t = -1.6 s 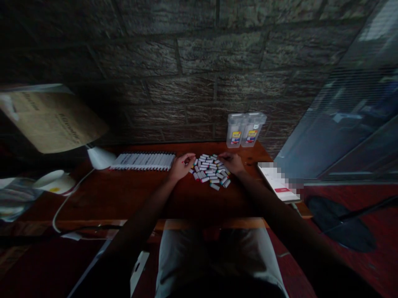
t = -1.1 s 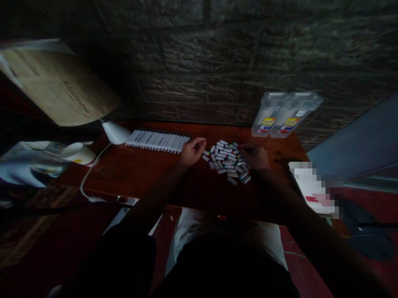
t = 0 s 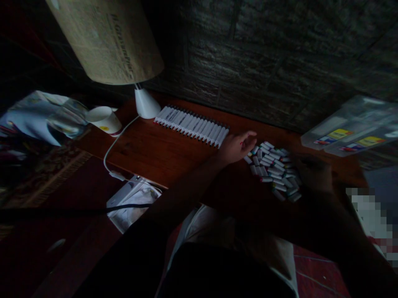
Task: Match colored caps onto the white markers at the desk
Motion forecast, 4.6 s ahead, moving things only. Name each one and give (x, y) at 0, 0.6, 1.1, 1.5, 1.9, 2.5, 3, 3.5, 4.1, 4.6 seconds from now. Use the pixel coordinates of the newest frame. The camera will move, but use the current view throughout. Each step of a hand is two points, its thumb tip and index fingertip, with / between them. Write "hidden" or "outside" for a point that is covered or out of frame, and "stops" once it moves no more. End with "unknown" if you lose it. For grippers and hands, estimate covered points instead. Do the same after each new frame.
left hand: (256, 145)/(256, 139) (254, 141)/(252, 137) (255, 142)/(253, 139) (258, 146)/(258, 142) (265, 154)/(264, 151) (253, 143)/(249, 143) (231, 135)/(226, 133) (226, 137)/(222, 132) (228, 137)/(224, 135) (233, 138)/(230, 135)
right hand: (290, 159)/(290, 159) (291, 158)/(283, 158) (292, 160)/(286, 161) (288, 158)/(282, 158) (289, 158)/(283, 158) (285, 154)/(281, 158) (287, 158)/(281, 159) (283, 159)/(280, 158) (281, 159)/(278, 158) unknown

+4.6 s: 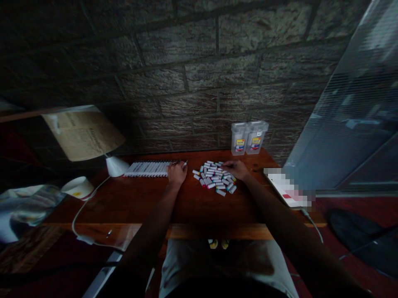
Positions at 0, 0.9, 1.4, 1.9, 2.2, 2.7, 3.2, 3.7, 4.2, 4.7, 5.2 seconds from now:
white marker: (183, 166) (191, 167) stops
left hand: (185, 165)/(184, 165) (193, 168)/(193, 166) (194, 168)/(192, 168) (192, 160)/(193, 162) stops

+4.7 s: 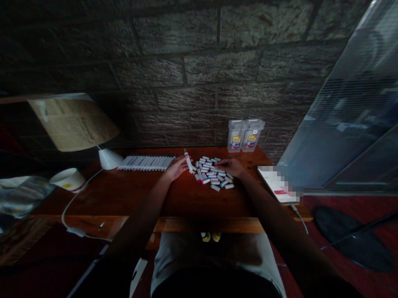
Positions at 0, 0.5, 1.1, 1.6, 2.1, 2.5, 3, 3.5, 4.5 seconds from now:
white marker: (188, 161) (189, 162) (190, 163) (188, 164) (190, 166) (200, 164) (196, 165) (198, 167) (199, 170)
white marker cap with yellowish end: hidden hidden (219, 168) (220, 163) (216, 157) (214, 149) (213, 154) (213, 152) (207, 154)
left hand: (189, 156)/(189, 156) (188, 156)/(190, 157) (190, 157)/(191, 158) (190, 158)/(190, 159) (194, 160)/(194, 162) (204, 157)/(203, 160) (200, 156)/(199, 161) (203, 159)/(201, 162) (207, 165)/(204, 164)
right hand: (216, 167)/(216, 167) (216, 165)/(217, 165) (216, 168)/(216, 167) (218, 162)/(219, 162) (217, 155)/(215, 150) (214, 146)/(214, 143) (214, 152)/(216, 149) (212, 153)/(215, 148) (209, 155)/(208, 150)

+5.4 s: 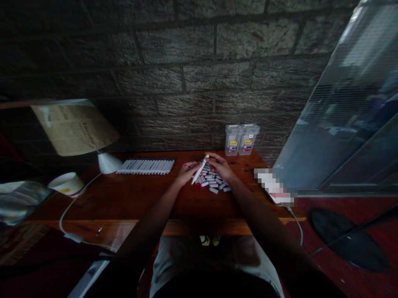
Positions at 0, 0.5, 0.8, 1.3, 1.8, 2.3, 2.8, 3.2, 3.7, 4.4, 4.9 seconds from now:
white marker cap with yellowish end: (206, 158) (205, 158) (205, 158) (212, 153) (210, 156) (209, 157) (209, 155) (207, 157) stops
right hand: (206, 160)/(205, 155) (205, 164)/(204, 155) (208, 158)/(205, 155) (213, 154)/(214, 153) (210, 156)/(212, 156) (209, 156)/(210, 158) (210, 155)/(210, 153) (207, 159)/(207, 160) (205, 162)/(204, 154) (205, 161)/(205, 155) (205, 161)/(207, 158)

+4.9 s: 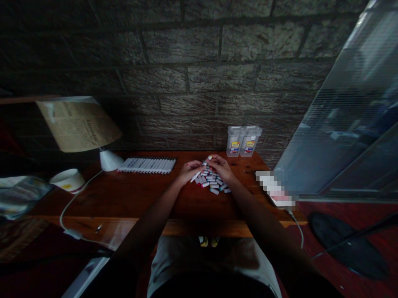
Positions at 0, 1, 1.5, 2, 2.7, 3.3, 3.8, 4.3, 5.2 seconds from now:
white marker: (197, 174) (206, 166) (205, 167) (209, 164) (208, 163) (220, 163) (223, 167) stops
white marker cap with yellowish end: (209, 158) (212, 154) (209, 155) (216, 153) (214, 151) (225, 154) (230, 155) stops
left hand: (206, 168)/(204, 166) (206, 166)/(204, 168) (206, 167)/(204, 168) (204, 163)/(203, 168) (204, 164)/(202, 169) (199, 159)/(200, 165) stops
right hand: (207, 161)/(209, 159) (210, 158)/(213, 152) (206, 164)/(210, 152) (211, 158)/(218, 151) (211, 158)/(216, 149) (226, 151)/(226, 150) (233, 149)/(229, 158) stops

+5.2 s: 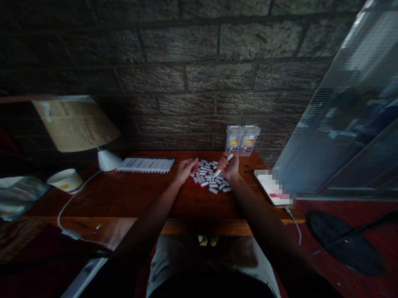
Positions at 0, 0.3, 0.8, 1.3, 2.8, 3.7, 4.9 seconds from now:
white marker: (222, 167) (220, 168) (217, 165) (211, 168) (205, 164) (215, 160) (220, 169)
white marker cap with yellowish end: (230, 156) (228, 157) (225, 154) (219, 155) (213, 153) (219, 156) (226, 156)
left hand: (198, 158)/(199, 165) (200, 159)/(200, 165) (205, 166)/(205, 167) (206, 170)/(208, 169) (204, 168)/(205, 166) (198, 161)/(196, 167) (196, 160)/(198, 165)
right hand: (232, 150)/(229, 158) (230, 150)/(228, 157) (228, 148)/(224, 154) (221, 150)/(219, 154) (208, 157)/(211, 150) (219, 154)/(223, 155) (226, 149)/(225, 158)

